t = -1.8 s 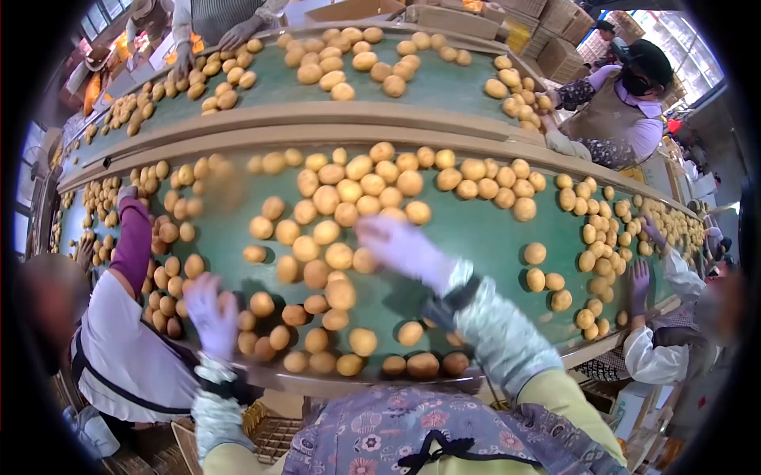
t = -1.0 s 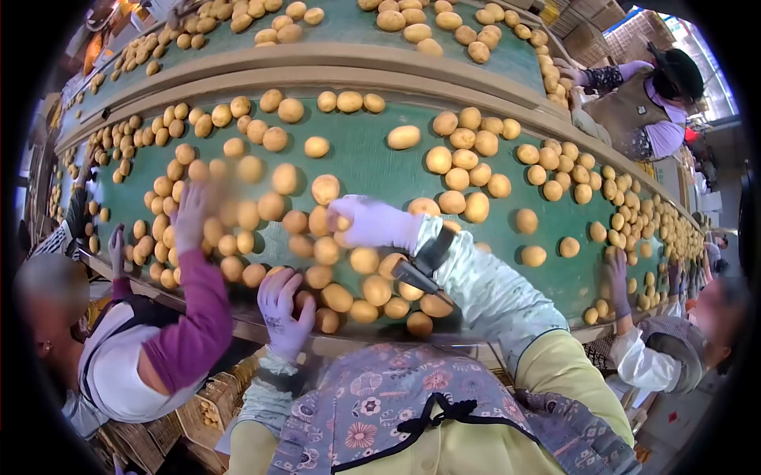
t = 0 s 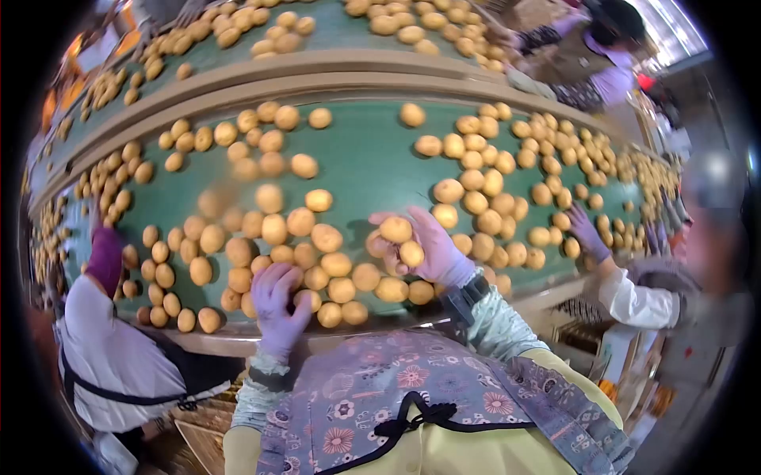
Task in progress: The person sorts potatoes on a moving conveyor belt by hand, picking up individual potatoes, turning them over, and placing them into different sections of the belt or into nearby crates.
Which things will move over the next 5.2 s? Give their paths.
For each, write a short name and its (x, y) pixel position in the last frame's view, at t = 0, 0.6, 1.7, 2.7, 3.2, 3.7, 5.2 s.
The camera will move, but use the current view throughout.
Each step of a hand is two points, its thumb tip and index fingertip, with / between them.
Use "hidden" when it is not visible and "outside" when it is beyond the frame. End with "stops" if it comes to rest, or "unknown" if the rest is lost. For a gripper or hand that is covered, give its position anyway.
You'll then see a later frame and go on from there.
handful of yellow potatoes: hidden hidden hidden (252, 183) (124, 284) hidden hidden
left hand: (309, 292)/(298, 269) (295, 289)/(300, 284) (151, 279)/(146, 262) (129, 296)/(121, 285) (112, 280)/(105, 265) (148, 314)/(147, 300) (80, 298)/(72, 284)
right hand: (401, 213)/(374, 215) (469, 310)/(458, 303) (214, 281)/(213, 255) (246, 187)/(250, 165) (116, 278)/(128, 263) (261, 341)/(259, 333) (81, 262)/(79, 237)

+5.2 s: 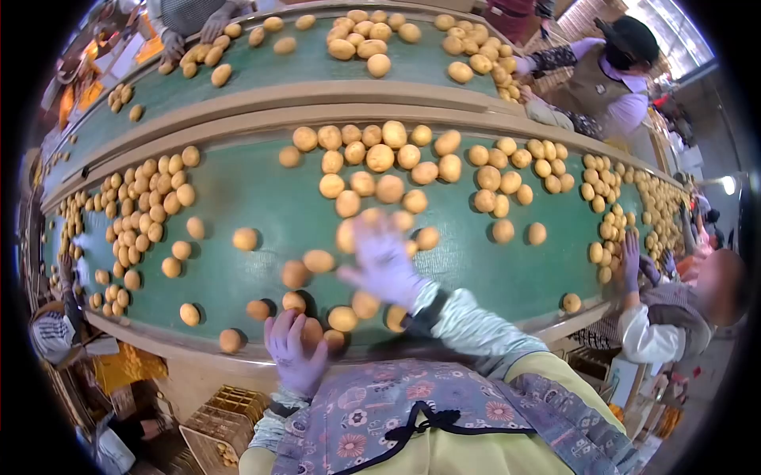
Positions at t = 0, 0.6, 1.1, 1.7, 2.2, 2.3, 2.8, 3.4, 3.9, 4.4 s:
yellow potato: hidden hidden hidden hidden hidden hidden hidden hidden (140, 186) (109, 296)
left hand: (323, 339)/(302, 314) (279, 317)/(280, 308) (242, 356)/(237, 343) (140, 224)/(135, 209) (174, 341)/(169, 312) (161, 340)/(155, 316) (92, 251)/(89, 249) (95, 268)/(86, 252) (103, 301)/(99, 291) (106, 312)/(106, 306)
right hand: (340, 269)/(350, 219) (410, 331)/(434, 270) (242, 296)/(248, 242) (244, 321)/(243, 289) (222, 249)/(248, 222) (168, 242)/(197, 215) (144, 317)/(151, 287) (204, 298)/(214, 264) (136, 190)/(142, 179) (105, 302)/(108, 287)

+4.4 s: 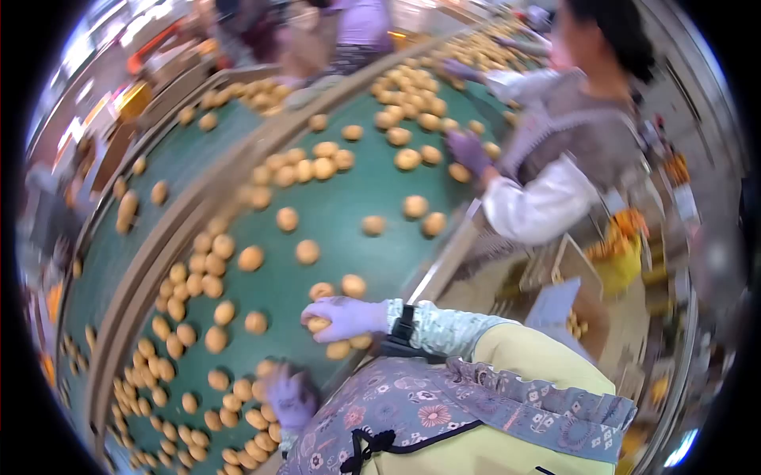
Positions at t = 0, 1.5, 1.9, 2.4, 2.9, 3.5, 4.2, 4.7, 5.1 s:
left hand: (308, 384)/(305, 373) outside outside outside outside outside outside unknown
right hand: (319, 335)/(305, 318) (242, 419)/(208, 377) (275, 471)/(245, 444) (201, 442)/(189, 407) (150, 460)/(141, 437) outside outside outside (136, 407)/(135, 386)

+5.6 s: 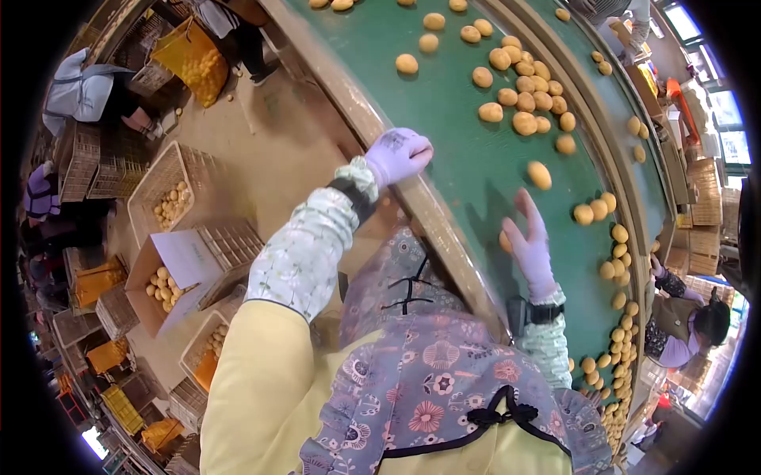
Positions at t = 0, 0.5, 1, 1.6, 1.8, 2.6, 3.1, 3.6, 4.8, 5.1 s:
left hand: (430, 151)/(430, 147) (437, 158)/(433, 155) (441, 151)/(434, 153) (476, 151)/(484, 149) (434, 63)/(440, 56) (415, 96)/(429, 88) outside outside outside outside
right hand: (503, 220)/(520, 192) (520, 325)/(528, 313) (533, 321)/(541, 313) (580, 163)/(599, 148) (586, 146)/(607, 148) (464, 91)/(488, 74) (557, 126)/(578, 138) (461, 3)/(475, 0) outside outside

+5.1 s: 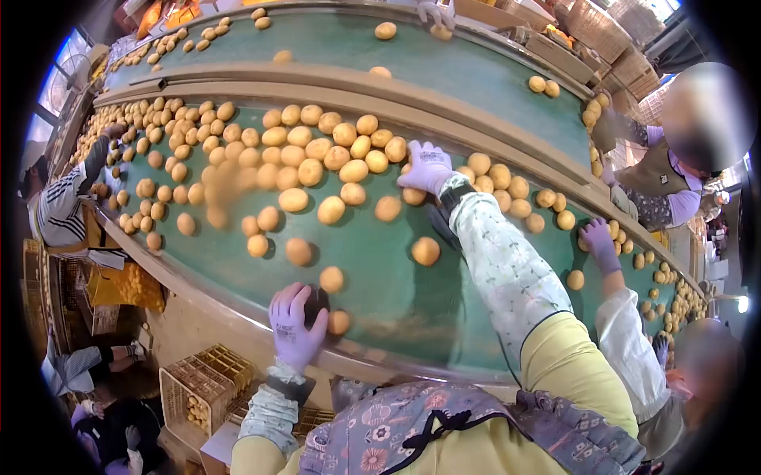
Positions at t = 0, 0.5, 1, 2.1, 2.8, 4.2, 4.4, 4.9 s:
handful of yellow potatoes: (408, 170) (495, 345) hidden hidden hidden hidden hidden hidden
left hand: (322, 310)/(308, 287) (283, 308)/(274, 285) (398, 362)/(413, 356) (160, 200)/(157, 192) (168, 230)/(166, 205) (125, 229)/(121, 202) (129, 222)/(130, 216) (116, 233)/(118, 213)
right hand: (400, 178)/(410, 150) (497, 340)/(490, 332) (472, 379)/(476, 375) (293, 160)/(311, 140) (328, 233)/(356, 216) (127, 217)/(139, 199) (194, 198)/(205, 197) (127, 209)/(140, 190)

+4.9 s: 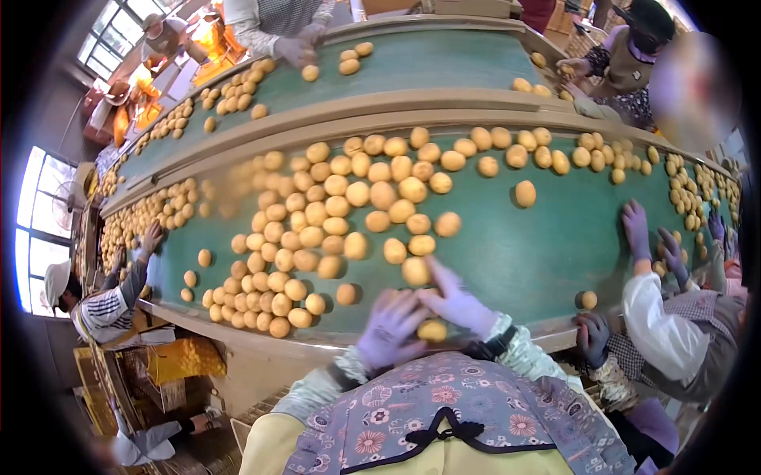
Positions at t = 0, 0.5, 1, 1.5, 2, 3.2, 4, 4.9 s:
left hand: (415, 335)/(417, 305) (288, 287)/(286, 277) (321, 306)/(323, 290) (251, 294)/(246, 275) (206, 287)/(200, 276) (187, 293)/(188, 280) (148, 278)/(143, 270) (151, 297)/(142, 283)
right hand: (425, 292)/(432, 258) (427, 223)/(429, 203) (318, 204)/(314, 192) (290, 270)/(292, 248) (379, 259)/(402, 241) (213, 268)/(210, 247) (233, 323)/(244, 279) (141, 278)/(140, 269)

